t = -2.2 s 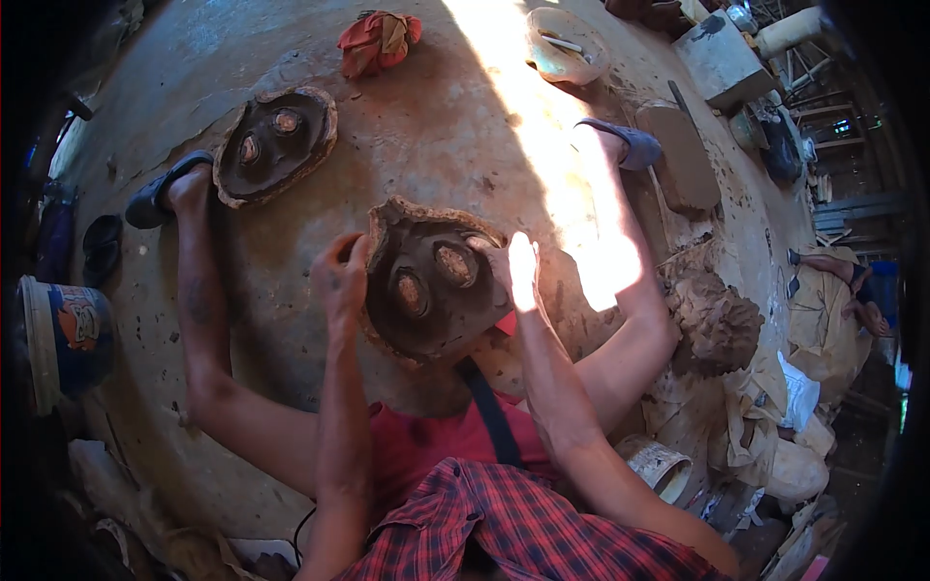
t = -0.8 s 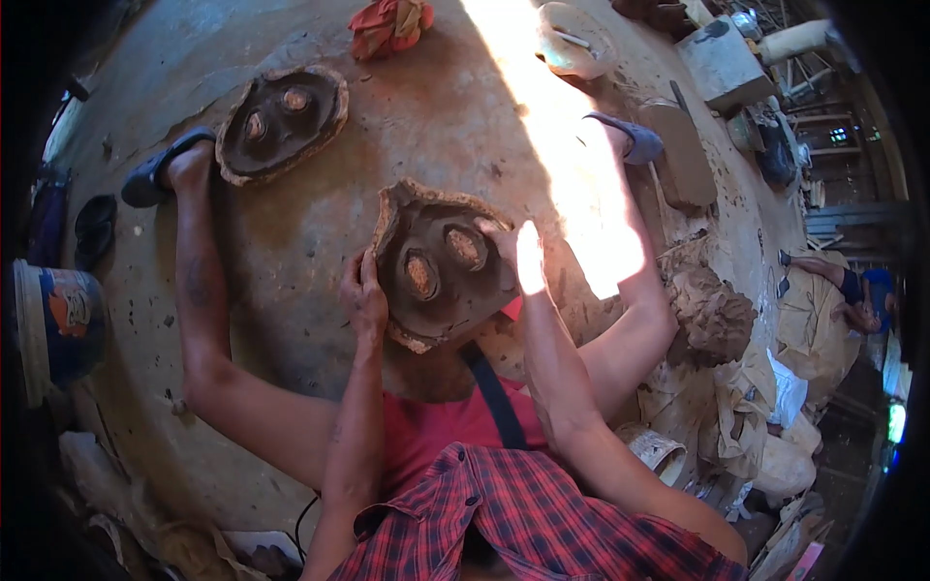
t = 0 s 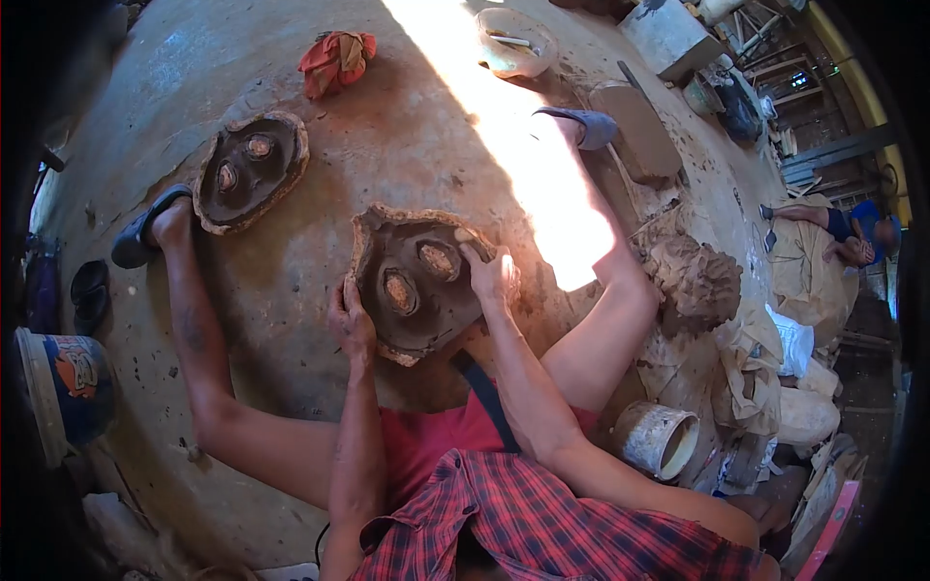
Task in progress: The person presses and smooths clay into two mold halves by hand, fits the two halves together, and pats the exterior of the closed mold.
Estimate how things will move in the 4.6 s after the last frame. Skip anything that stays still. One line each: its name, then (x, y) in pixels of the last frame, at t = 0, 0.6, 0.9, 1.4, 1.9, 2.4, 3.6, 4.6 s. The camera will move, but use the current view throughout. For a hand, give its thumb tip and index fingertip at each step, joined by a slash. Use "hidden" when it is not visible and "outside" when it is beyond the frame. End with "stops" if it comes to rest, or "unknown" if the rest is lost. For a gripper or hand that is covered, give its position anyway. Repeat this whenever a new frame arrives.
left hand: (349, 283)/(350, 276) (348, 282)/(348, 278) (346, 283)/(344, 276) (344, 283)/(343, 279) (348, 282)/(349, 277) (351, 262)/(348, 258) stops
right hand: (461, 249)/(490, 256) (470, 260)/(501, 267) (642, 236)/(648, 230) (688, 270)/(705, 274) (686, 258)/(705, 266) (494, 223)/(495, 207) (443, 231)/(448, 212) (435, 228)/(452, 218)

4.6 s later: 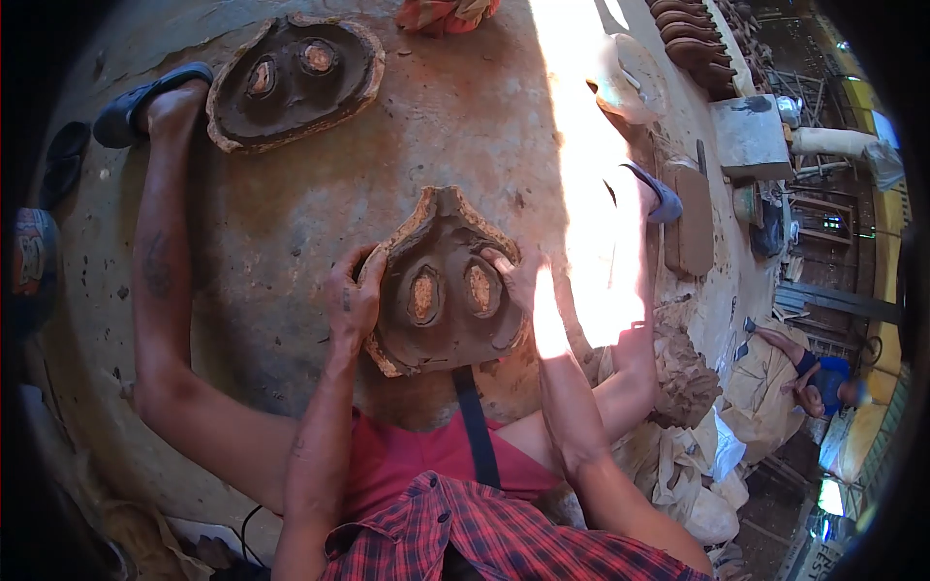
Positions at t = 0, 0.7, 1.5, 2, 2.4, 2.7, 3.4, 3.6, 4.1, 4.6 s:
right hand: (485, 249)/(502, 241) (474, 246)/(500, 239) (447, 229)/(492, 223) (460, 241)/(497, 233) (475, 248)/(504, 251) (488, 255)/(515, 254) (496, 270)/(515, 275) (502, 270)/(524, 284) (496, 259)/(522, 242) (419, 273)/(451, 216)

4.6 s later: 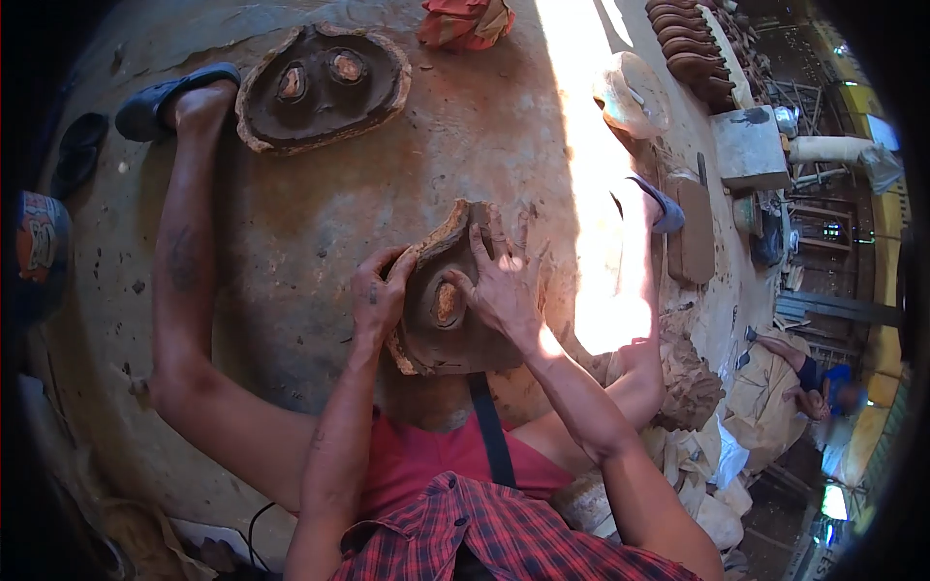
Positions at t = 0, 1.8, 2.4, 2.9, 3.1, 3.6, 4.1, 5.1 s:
clay-lined plaster mold half: (462, 295) (469, 297) (475, 283) (474, 281) (473, 279) (472, 279) (472, 283) (455, 271)
red plastic scraper card: hidden hidden (548, 357) (548, 357) (548, 357) (548, 357) (548, 357) (375, 293)
left hand: (410, 256)/(407, 249) (416, 244)/(413, 235) (398, 261)/(391, 252) (393, 264)/(388, 254) (392, 263)/(388, 254) (392, 263)/(387, 254) (397, 246)/(389, 241) (440, 350)/(417, 347)
right hand: (444, 275)/(473, 223) (541, 358)/(523, 322) (522, 360)/(525, 310) (489, 381)/(476, 331) (498, 371)/(482, 321) (487, 382)/(472, 324) (540, 336)/(556, 313) (397, 302)/(411, 298)

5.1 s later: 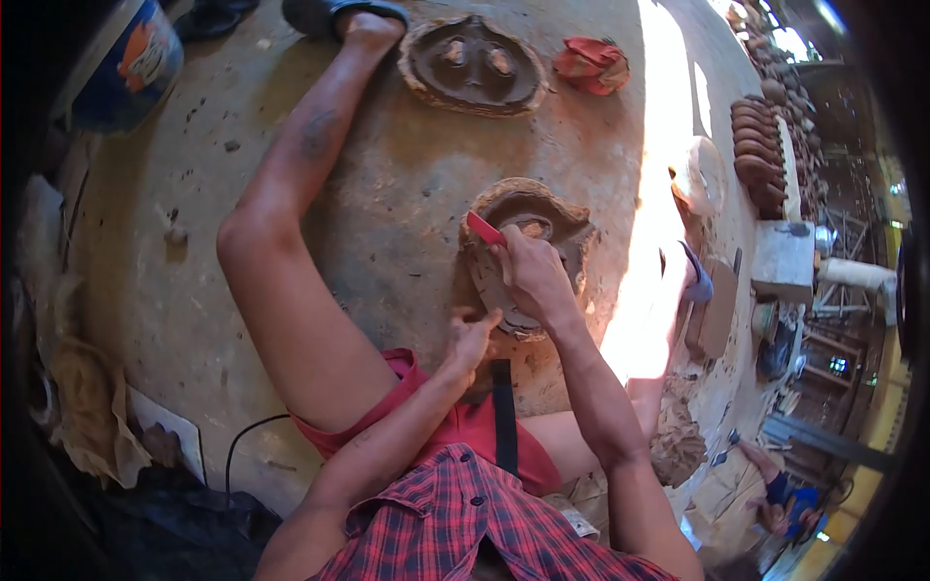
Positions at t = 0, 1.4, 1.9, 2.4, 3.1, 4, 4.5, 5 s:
red plastic scraper card: (485, 228) (524, 328) (571, 338) stops
strip of brown clay: (482, 283) (479, 313) (495, 379) (557, 369) (515, 365) hidden hidden hidden
left hand: (500, 310)/(472, 308) (500, 342)/(466, 328) (495, 410)/(494, 379) (487, 375)/(487, 352) (514, 372)/(517, 356) (529, 341)/(526, 337) (457, 249)/(452, 247) (451, 204)/(436, 204)
right hand: (499, 243)/(509, 246) (532, 332)/(542, 332) (537, 334)/(542, 315) (574, 346)/(561, 352) (550, 348)/(545, 332) (717, 421)/(722, 436) (601, 269)/(596, 270) (587, 285)/(563, 297)

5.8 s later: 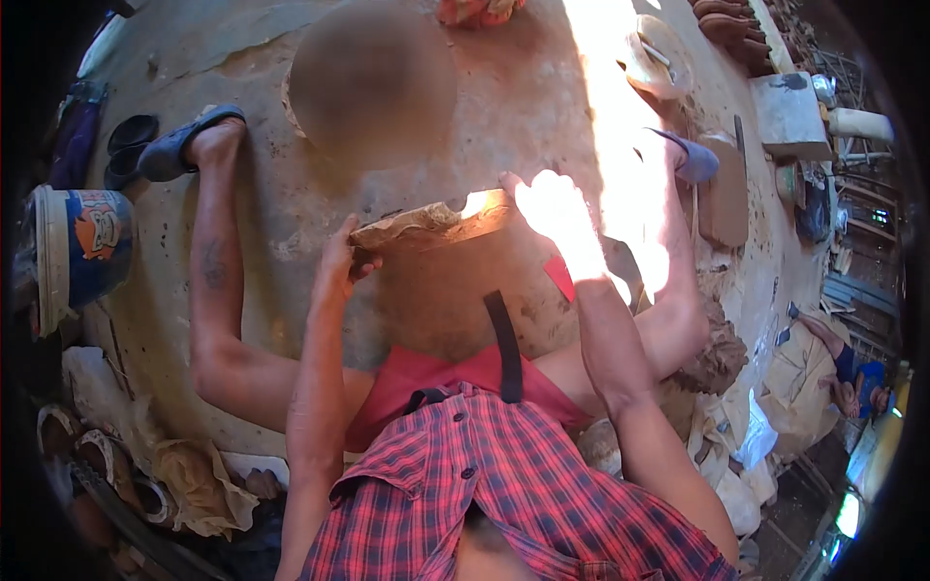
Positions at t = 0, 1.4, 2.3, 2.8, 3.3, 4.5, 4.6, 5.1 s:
clay-lined plaster mold half: (369, 87) (363, 86) (429, 177) (434, 196) stops
left hand: (351, 216)/(374, 237) (272, 117)/(294, 113) (321, 166)/(368, 163) (328, 187)/(376, 180) (325, 224)/(357, 186) (403, 238)/(366, 187) (395, 238)/(366, 189) (413, 255)/(356, 193)
right hand: (511, 181)/(531, 198) (441, 32)/(441, 53) (507, 136)/(477, 139) (512, 155)/(487, 153) (535, 157)/(494, 154) (553, 156)/(488, 159) (558, 158)/(491, 157) (548, 155)/(485, 155)

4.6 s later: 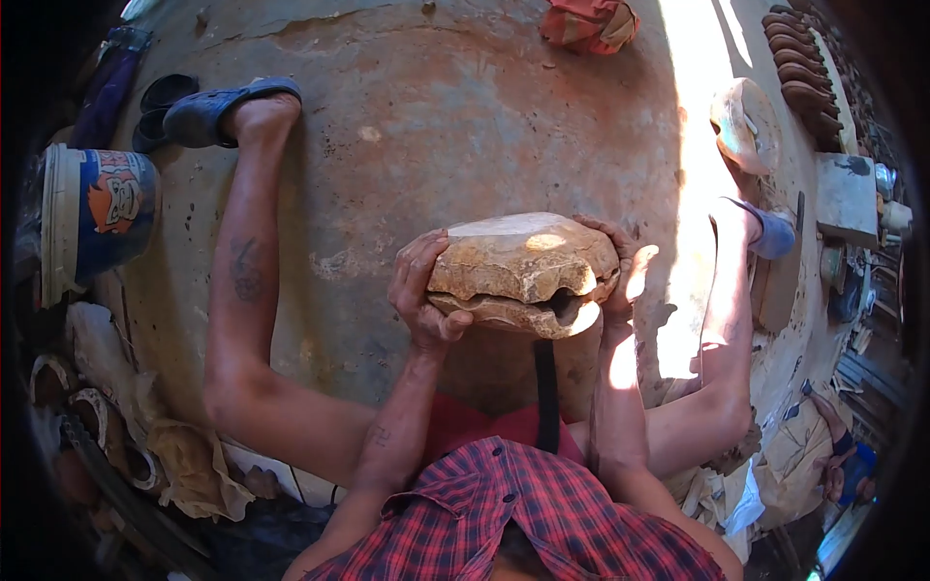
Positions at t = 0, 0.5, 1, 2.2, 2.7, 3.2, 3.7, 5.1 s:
clay-lined plaster mold half: (516, 312) (525, 305) (529, 297) (516, 292) (515, 285) (516, 293) hidden (505, 301)
clay-lined plaster mold half: (522, 257) (528, 259) (531, 257) (529, 276) (537, 263) (521, 274) hidden (510, 278)
left hand: (481, 324)/(446, 240) (494, 339)/(433, 243) (494, 337)/(438, 244) (499, 223)/(461, 213) (490, 228)/(466, 214) (497, 219)/(458, 209) unknown
right hand: (662, 249)/(585, 221) (654, 244)/(581, 219) (645, 233)/(581, 223) (605, 229)/(578, 259) (595, 238)/(583, 257) (633, 191)/(622, 214) (530, 151)/(515, 188) (494, 189)/(496, 233)

